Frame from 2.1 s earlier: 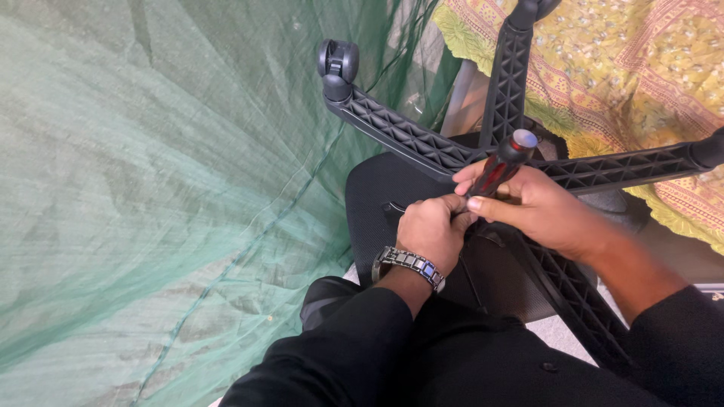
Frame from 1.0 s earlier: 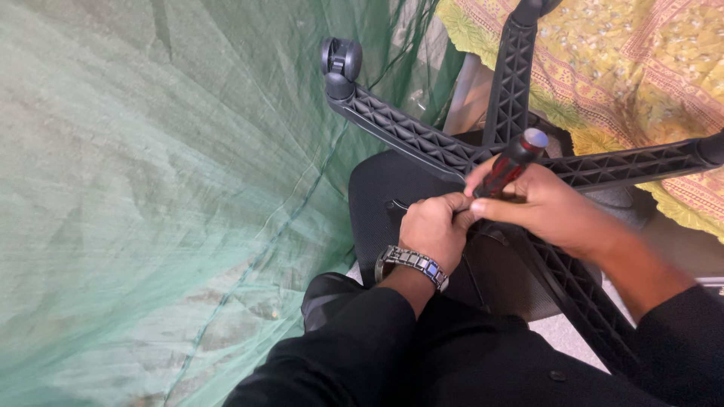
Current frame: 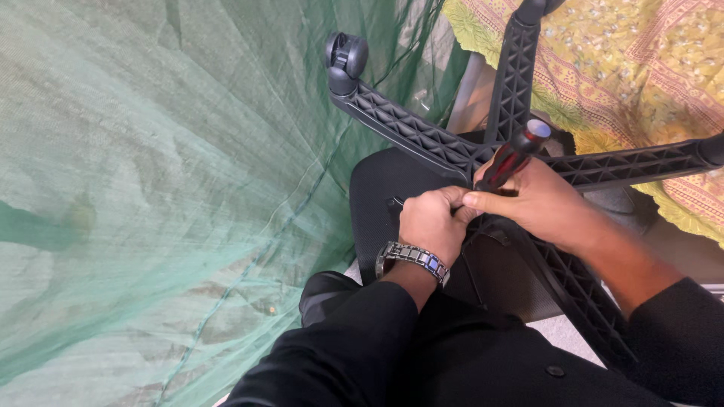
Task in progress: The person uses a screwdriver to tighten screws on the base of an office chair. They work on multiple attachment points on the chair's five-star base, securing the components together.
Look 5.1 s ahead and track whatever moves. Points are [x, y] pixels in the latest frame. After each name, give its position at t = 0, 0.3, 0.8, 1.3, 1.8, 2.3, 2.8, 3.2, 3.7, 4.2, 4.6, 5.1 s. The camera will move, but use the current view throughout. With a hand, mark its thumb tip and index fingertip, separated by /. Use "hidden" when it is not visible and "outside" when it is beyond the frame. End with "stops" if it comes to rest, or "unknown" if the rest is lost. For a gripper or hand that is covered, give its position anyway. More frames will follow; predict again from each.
right hand: [474, 200]/[479, 186] [478, 204]/[472, 188] [474, 203]/[481, 193] [484, 200]/[470, 186] [479, 203]/[471, 190] [470, 206]/[469, 198] [485, 202]/[473, 188] [482, 197]/[473, 190] [486, 196]/[471, 188] [478, 197]/[473, 191] stops

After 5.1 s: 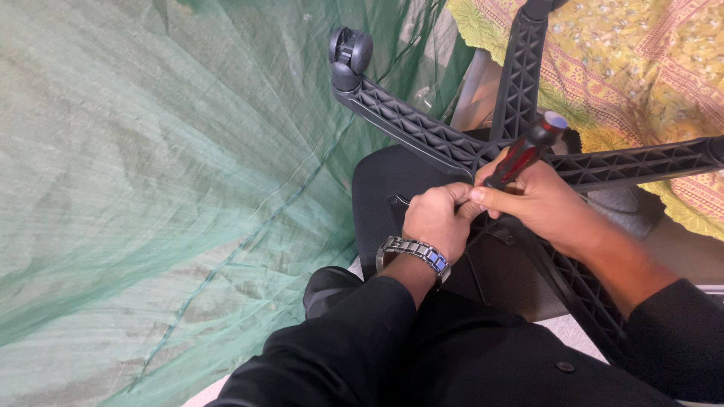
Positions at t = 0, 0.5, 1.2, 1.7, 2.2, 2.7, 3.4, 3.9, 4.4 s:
red and black screwdriver: [516, 159] [508, 155] [512, 157] [506, 156] [501, 154] [504, 154] stops
right hand: [474, 196]/[474, 191] [485, 188]/[472, 179] [472, 193]/[474, 191] [477, 193]/[473, 186] [483, 190]/[469, 177] [482, 191]/[474, 184] [478, 191]/[475, 183] [486, 182]/[475, 173] [485, 189]/[468, 177]

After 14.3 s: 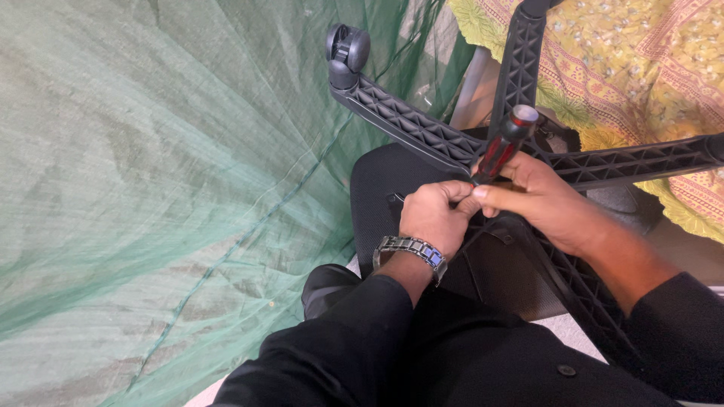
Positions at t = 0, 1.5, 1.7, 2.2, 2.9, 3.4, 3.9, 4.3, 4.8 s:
red and black screwdriver: [499, 154] [502, 153] [501, 152] [506, 154] [496, 147] [507, 154] [517, 158] [533, 151] [577, 195]
left hand: [481, 197]/[477, 191] [480, 199]/[479, 196] [480, 199]/[478, 194] [481, 199]/[479, 194] [479, 197]/[478, 191] [481, 198]/[479, 192] [479, 199]/[477, 192] [468, 208]/[475, 188] [456, 234]/[464, 199]
right hand: [480, 192]/[473, 176] [476, 194]/[471, 177] [478, 190]/[468, 178] [471, 192]/[470, 184] [482, 191]/[472, 173] [472, 190]/[473, 187] [476, 189]/[484, 181] [500, 172]/[490, 171] [527, 197]/[515, 189]

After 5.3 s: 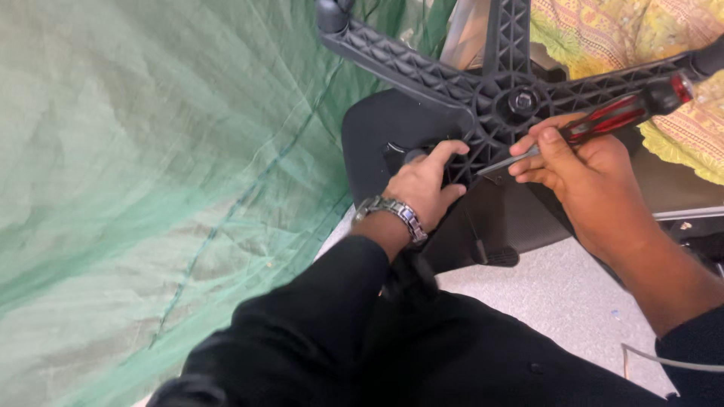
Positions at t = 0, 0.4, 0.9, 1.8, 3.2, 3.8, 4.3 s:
red and black screwdriver: [594, 124] [587, 134] [525, 128] [505, 125] [491, 128] [476, 129] [488, 134]
left hand: [462, 192]/[462, 151] [469, 214]/[467, 175] [460, 186]/[452, 174] [461, 199]/[463, 175] [464, 190]/[462, 180] stops
right hand: [549, 133]/[532, 136] [541, 141]/[524, 146] [483, 150]/[473, 149] [464, 160]/[460, 160] [467, 169]/[453, 160] [461, 170]/[449, 154] [446, 174]/[450, 170]

